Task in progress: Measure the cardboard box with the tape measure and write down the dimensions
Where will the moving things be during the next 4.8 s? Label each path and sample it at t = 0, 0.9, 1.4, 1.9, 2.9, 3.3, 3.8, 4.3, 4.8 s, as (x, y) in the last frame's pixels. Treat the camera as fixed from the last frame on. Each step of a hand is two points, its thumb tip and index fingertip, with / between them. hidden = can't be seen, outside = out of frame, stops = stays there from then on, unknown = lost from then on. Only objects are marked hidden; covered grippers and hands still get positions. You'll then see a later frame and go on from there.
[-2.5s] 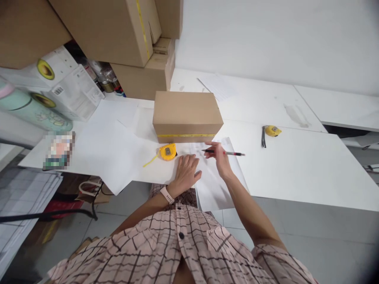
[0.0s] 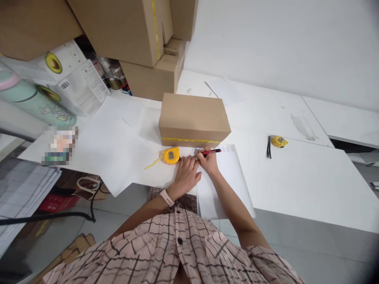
red and black pen: (209, 151) (210, 150) (210, 151) (212, 151) (211, 151) (211, 151) (217, 154) (223, 168) (234, 165)
small cardboard box with yellow tape: (194, 120) (194, 120) (194, 120) (194, 120) (194, 120) (194, 120) (194, 120) (195, 121) (191, 110)
left hand: (200, 172)/(199, 161) (200, 172)/(199, 161) (200, 172)/(200, 161) (200, 172)/(200, 161) (200, 172)/(201, 161) (200, 172)/(200, 161) (200, 172)/(201, 162) (188, 134)/(190, 117) (194, 149)/(195, 147)
right hand: (198, 151)/(202, 155) (200, 151)/(203, 155) (200, 151)/(203, 155) (202, 151)/(204, 155) (202, 151)/(204, 154) (201, 151)/(204, 154) (207, 150)/(208, 153) (216, 162)/(220, 154) (228, 160)/(233, 155)

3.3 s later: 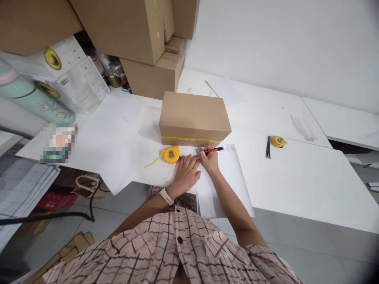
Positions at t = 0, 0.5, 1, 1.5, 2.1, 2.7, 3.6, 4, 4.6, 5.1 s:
red and black pen: (211, 150) (218, 153) (222, 166) (232, 163) (230, 157) (219, 164) (221, 163) (215, 164) stops
yellow tape measure with yellow strap: (172, 155) (172, 155) (172, 155) (172, 155) (172, 155) (172, 155) (172, 155) (172, 155) (173, 155) (189, 169)
small cardboard box with yellow tape: (194, 118) (194, 118) (196, 120) (192, 109) stops
stack of white note paper: (224, 180) (224, 180) (224, 180) (217, 180) (216, 176) (216, 176) (219, 174) stops
left hand: (200, 171)/(200, 161) (200, 171)/(201, 161) (189, 133)/(191, 116) (195, 148)/(195, 146) (194, 178)/(197, 171) (203, 176)/(202, 160) (210, 175)/(208, 156) (209, 175)/(207, 157) (176, 163)/(174, 148) (191, 172)/(193, 158)
right hand: (202, 150)/(204, 154) (207, 149)/(208, 152) (216, 161)/(220, 153) (228, 160)/(233, 155) (233, 160)/(231, 155) (219, 159)/(221, 150) (223, 160)/(223, 155) (220, 162)/(216, 151) (219, 159)/(216, 150) (200, 161)/(196, 165)

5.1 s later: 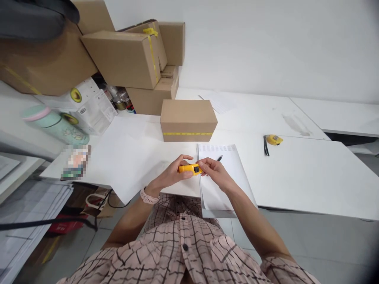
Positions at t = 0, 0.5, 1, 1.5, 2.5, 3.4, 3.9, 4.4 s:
yellow tape measure with yellow strap: (189, 169) (191, 141) (148, 103) (157, 104) (182, 115) (179, 115) (173, 118) (168, 117)
small cardboard box with yellow tape: (188, 120) (188, 120) (188, 120) (192, 117) (223, 128) stops
left hand: (192, 172)/(193, 161) (193, 142)/(190, 132) (146, 96)/(147, 101) (154, 95)/(154, 99) (185, 109)/(180, 112) (181, 109)/(177, 112) (174, 110)/(173, 116) (167, 110)/(167, 116)
right hand: (199, 162)/(197, 167) (205, 137)/(207, 142) (220, 103)/(221, 106) unknown

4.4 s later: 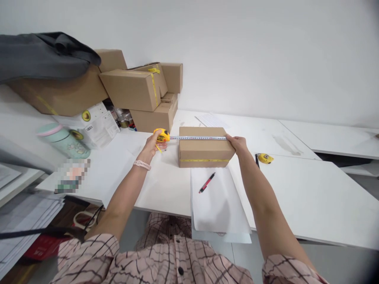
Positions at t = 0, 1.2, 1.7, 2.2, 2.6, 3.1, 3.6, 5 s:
yellow tape measure with yellow strap: (162, 136) (211, 178) (216, 163) (215, 164) (174, 164) (176, 137) (196, 166) (198, 169)
small cardboard box with yellow tape: (205, 147) (205, 147) (205, 147) (205, 147) (205, 147) (204, 139) (202, 132) (201, 133)
left hand: (163, 129)/(163, 135) (218, 170)/(215, 169) (219, 153)/(217, 159) (220, 153)/(217, 160) (179, 162)/(176, 156) (178, 130)/(178, 131) (199, 164)/(202, 160) (201, 167)/(203, 163)

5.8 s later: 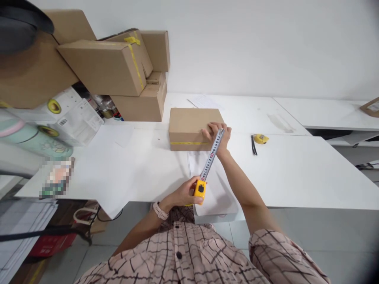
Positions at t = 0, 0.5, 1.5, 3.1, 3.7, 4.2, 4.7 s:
red and black pen: (205, 169) (205, 169) (207, 173) hidden (205, 151) (209, 152) (205, 152)
yellow tape measure with yellow strap: (200, 190) (201, 192) (163, 159) stops
left hand: (204, 202)/(205, 184) (205, 205)/(207, 188) (165, 165)/(162, 150) (199, 178)/(198, 164) (199, 174)/(199, 163) stops
right hand: (205, 128)/(207, 126) (240, 127)/(226, 133) (209, 168)/(206, 165) unknown

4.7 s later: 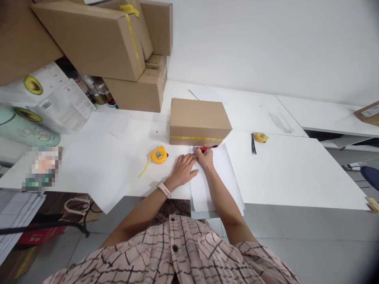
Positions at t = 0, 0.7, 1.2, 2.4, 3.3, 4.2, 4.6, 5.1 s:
red and black pen: (206, 148) (205, 148) (205, 148) (205, 148) (205, 148) (206, 148) (216, 162) (214, 173)
left hand: (197, 170)/(198, 160) (197, 170)/(198, 160) (197, 170)/(198, 160) (197, 170)/(198, 160) (197, 170)/(198, 160) (197, 170)/(199, 160) (196, 170)/(198, 160) (164, 158)/(159, 147)
right hand: (198, 148)/(201, 152) (197, 148)/(200, 152) (198, 148)/(201, 151) (199, 149)/(201, 152) (200, 149)/(202, 152) (200, 148)/(202, 151) (213, 157)/(211, 153) (225, 168)/(219, 157)

